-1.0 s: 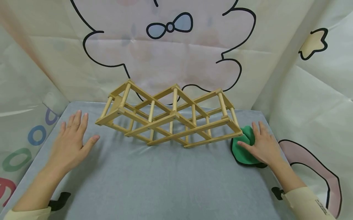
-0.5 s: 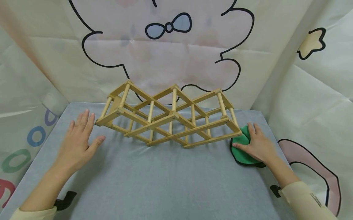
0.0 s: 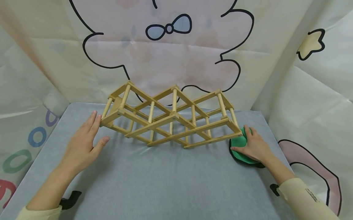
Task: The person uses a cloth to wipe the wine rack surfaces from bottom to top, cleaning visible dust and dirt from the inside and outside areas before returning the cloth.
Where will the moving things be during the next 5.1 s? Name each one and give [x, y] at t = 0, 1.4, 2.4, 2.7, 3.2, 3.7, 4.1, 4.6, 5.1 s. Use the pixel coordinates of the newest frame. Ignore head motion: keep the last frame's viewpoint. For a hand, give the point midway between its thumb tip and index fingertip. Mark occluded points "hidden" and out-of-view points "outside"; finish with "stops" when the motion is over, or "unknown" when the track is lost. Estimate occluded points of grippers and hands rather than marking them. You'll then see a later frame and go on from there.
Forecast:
green cloth with black trim: [244, 147] [254, 143] [263, 144] [255, 149] [238, 154] [219, 159] [210, 159] [206, 159] [203, 158]
right hand: [241, 136] [257, 128] [269, 137] [262, 144] [240, 154] [215, 159] [202, 160] [195, 157] [191, 154]

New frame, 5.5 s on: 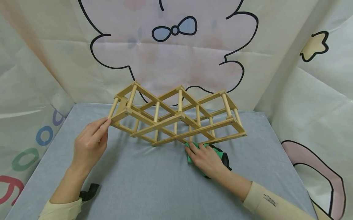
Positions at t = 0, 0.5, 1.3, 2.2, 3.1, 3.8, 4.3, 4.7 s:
green cloth with black trim: [205, 157] [199, 153] [189, 152] [172, 153] [166, 153] [153, 150] [158, 146] [165, 142]
right hand: [192, 151] [185, 147] [177, 147] [159, 151] [151, 149] [137, 146] [142, 141] [152, 138]

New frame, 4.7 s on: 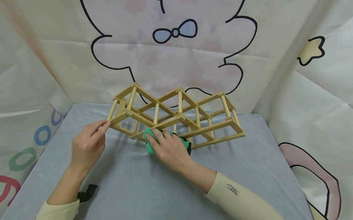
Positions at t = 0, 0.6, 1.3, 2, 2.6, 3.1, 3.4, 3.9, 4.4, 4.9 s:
green cloth with black trim: [164, 142] [170, 143] [179, 147] [189, 150] [198, 147] [205, 146] [209, 146] [214, 148] [219, 150] [223, 153]
right hand: [152, 139] [157, 140] [168, 144] [178, 148] [189, 146] [199, 142] [204, 142] [206, 144] [212, 146] [216, 149]

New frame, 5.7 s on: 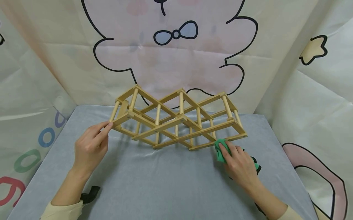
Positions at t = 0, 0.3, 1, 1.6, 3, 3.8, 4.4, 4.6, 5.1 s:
green cloth with black trim: [231, 155] [235, 155] [246, 152] [245, 148] [225, 145] [208, 148] [203, 147] [199, 145] [191, 141]
right hand: [226, 151] [230, 150] [244, 145] [244, 140] [222, 139] [204, 143] [197, 140] [194, 138] [187, 135]

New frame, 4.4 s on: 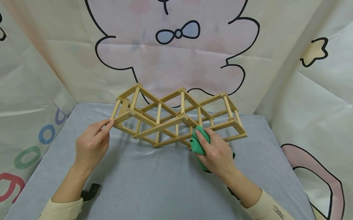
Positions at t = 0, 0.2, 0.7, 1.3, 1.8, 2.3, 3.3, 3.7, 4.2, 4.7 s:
green cloth with black trim: [204, 146] [200, 145] [192, 140] [190, 138] [181, 139] [166, 144] [152, 140] [145, 134] [141, 132] [146, 135]
right hand: [198, 139] [195, 137] [189, 134] [186, 133] [176, 134] [158, 138] [146, 132] [139, 126] [134, 126] [139, 128]

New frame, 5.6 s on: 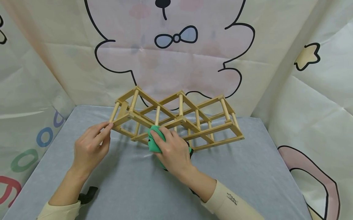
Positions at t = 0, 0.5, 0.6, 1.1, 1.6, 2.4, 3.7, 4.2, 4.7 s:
green cloth with black trim: [161, 144] [171, 140] [173, 139] [181, 137] [186, 139] [197, 146] [228, 141] [235, 139] [257, 122]
right hand: [152, 138] [165, 134] [169, 133] [177, 130] [183, 132] [193, 141] [230, 134] [237, 132] [261, 111]

